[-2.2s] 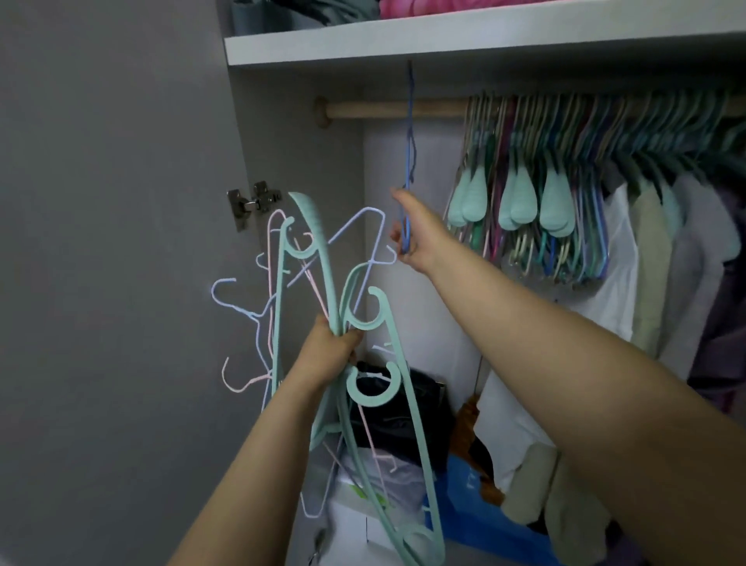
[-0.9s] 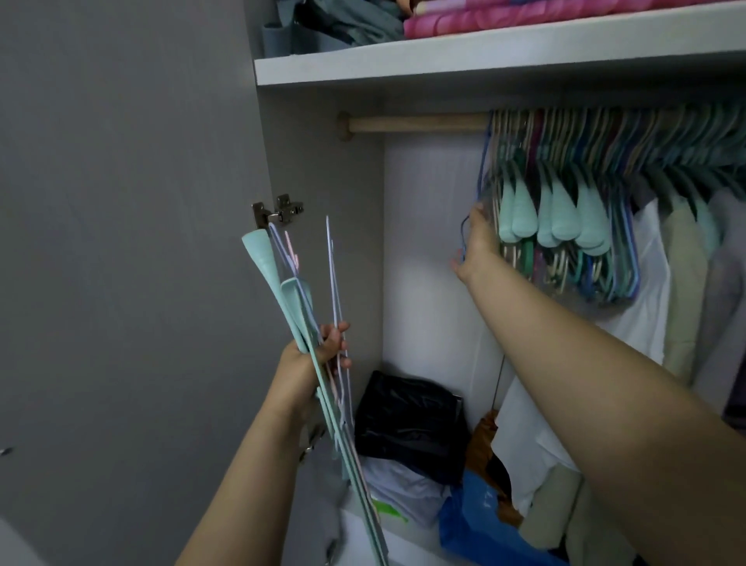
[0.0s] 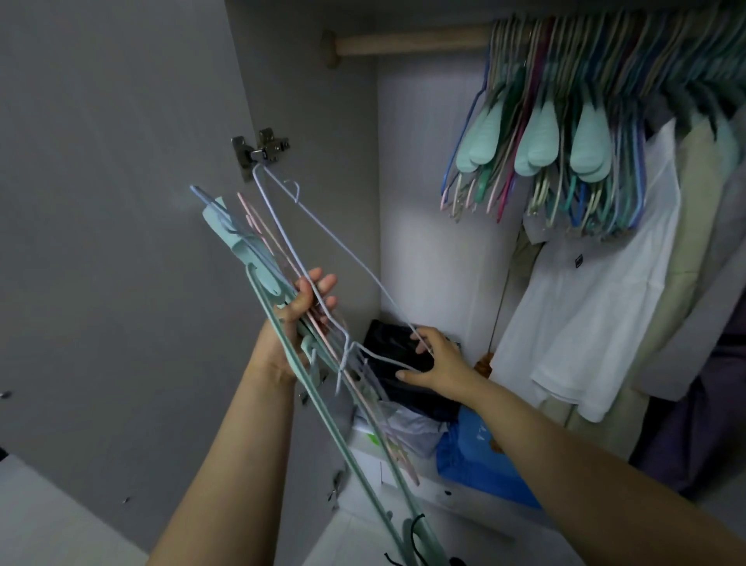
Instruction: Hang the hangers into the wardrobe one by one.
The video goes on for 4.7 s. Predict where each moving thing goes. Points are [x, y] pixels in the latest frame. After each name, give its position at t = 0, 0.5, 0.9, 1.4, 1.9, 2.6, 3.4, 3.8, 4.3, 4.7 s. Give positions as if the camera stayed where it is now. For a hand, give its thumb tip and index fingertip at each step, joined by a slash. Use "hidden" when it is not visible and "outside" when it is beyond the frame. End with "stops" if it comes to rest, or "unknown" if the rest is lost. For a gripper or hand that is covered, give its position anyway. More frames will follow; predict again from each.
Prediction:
bunch of hangers: [317, 356] [325, 341] [355, 324] [355, 330] [366, 364] [369, 382] [341, 387] [340, 367] [311, 345] [300, 304]
lavender wire hanger: [332, 280] [394, 245] [424, 129] [476, 124] [455, 145] stops
lavender wire hanger: hidden hidden hidden hidden hidden [383, 299] [418, 203] [411, 261] [380, 256] [421, 247]
pink wire hanger: [326, 338] hidden hidden hidden hidden [380, 377] [350, 375] [342, 366] [331, 353] [323, 305]
left hand: [309, 286]/[323, 271] [327, 271]/[320, 278] [347, 256]/[359, 255] [344, 278]/[335, 274] [341, 288]/[353, 299] [369, 314]/[387, 330] [345, 323]/[352, 314] [330, 303]/[333, 291] [310, 313]/[304, 280] [294, 264]/[296, 247]
right hand: [397, 373]/[410, 336] [420, 311]/[421, 315] [432, 141]/[407, 178] [459, 144]/[451, 175] [367, 376]/[362, 350] [447, 296]/[436, 299] [463, 254]/[458, 227] [466, 273]/[461, 250] [392, 333]/[441, 300] [408, 285]/[411, 285]

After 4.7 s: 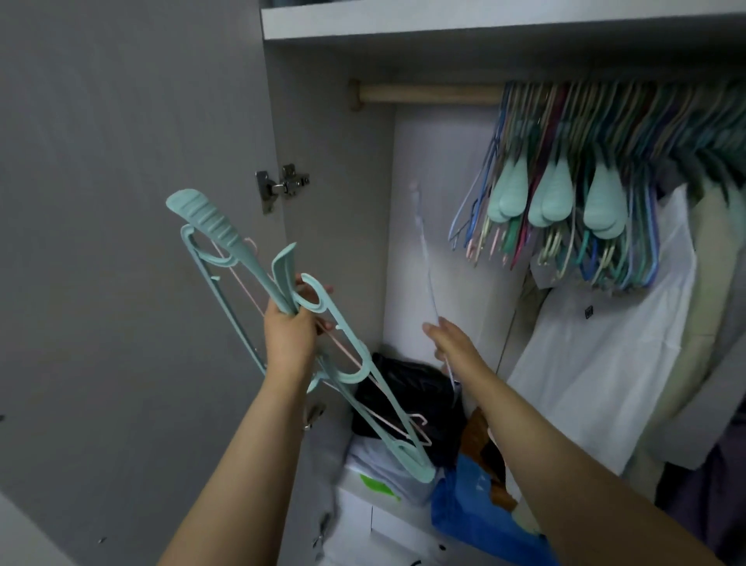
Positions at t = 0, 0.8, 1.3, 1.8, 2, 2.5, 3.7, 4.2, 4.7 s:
bunch of hangers: [309, 338] [315, 330] [325, 331] [332, 328] [329, 327] [320, 357] [319, 381] [312, 342] [309, 334]
lavender wire hanger: [431, 286] [401, 150] [462, 175] [472, 146] [449, 159] [468, 177] [476, 183] stops
pink wire hanger: [332, 341] hidden hidden hidden hidden [342, 322] [464, 356] [411, 207] [461, 173]
mint green plastic hanger: hidden hidden hidden hidden hidden hidden [356, 413] [355, 365] [336, 338]
left hand: [307, 298]/[310, 281] [307, 261]/[311, 266] [321, 268]/[326, 270] [330, 264]/[332, 284] [327, 266]/[328, 286] [314, 277]/[323, 271] [306, 341]/[316, 340] [305, 329]/[314, 313] [310, 298]/[312, 287]
right hand: [418, 326]/[420, 324] [380, 168]/[376, 186] [441, 181]/[436, 200] [448, 169]/[440, 188] [437, 170]/[439, 194] [437, 219]/[427, 245] [479, 363]/[467, 361] [414, 228]/[411, 242] [447, 188]/[438, 209]

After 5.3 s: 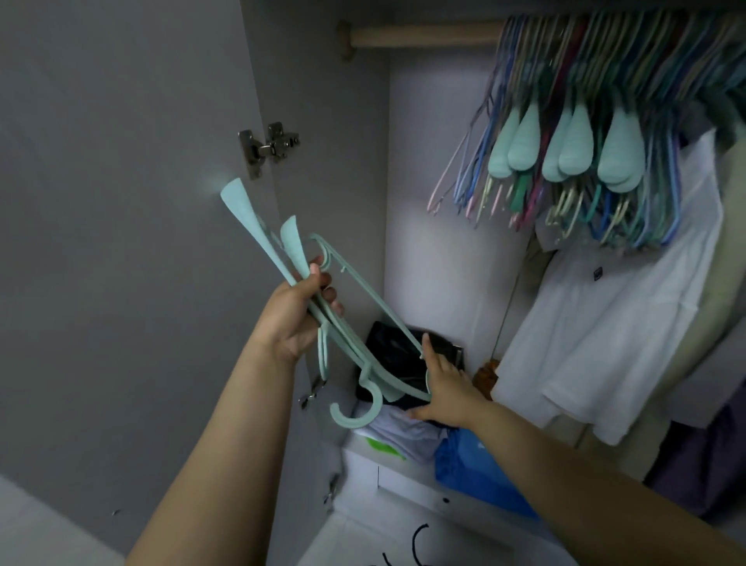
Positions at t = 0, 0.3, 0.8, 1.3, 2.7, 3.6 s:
mint green plastic hanger: [361, 327] [412, 309] [389, 299] [413, 292] [468, 111] [468, 111]
mint green plastic hanger: hidden [309, 313] [316, 342] [308, 303] [340, 285] [427, 99]
left hand: [323, 267]/[328, 260] [318, 276]/[345, 282] [343, 306]/[351, 322] [331, 246]/[321, 274] [311, 203]/[333, 204] [324, 241]/[342, 244]
right hand: [402, 414]/[422, 333] [445, 401]/[463, 358] [410, 373]/[445, 339] [417, 343]/[426, 338] [350, 320]/[385, 283] [402, 91]/[395, 117]

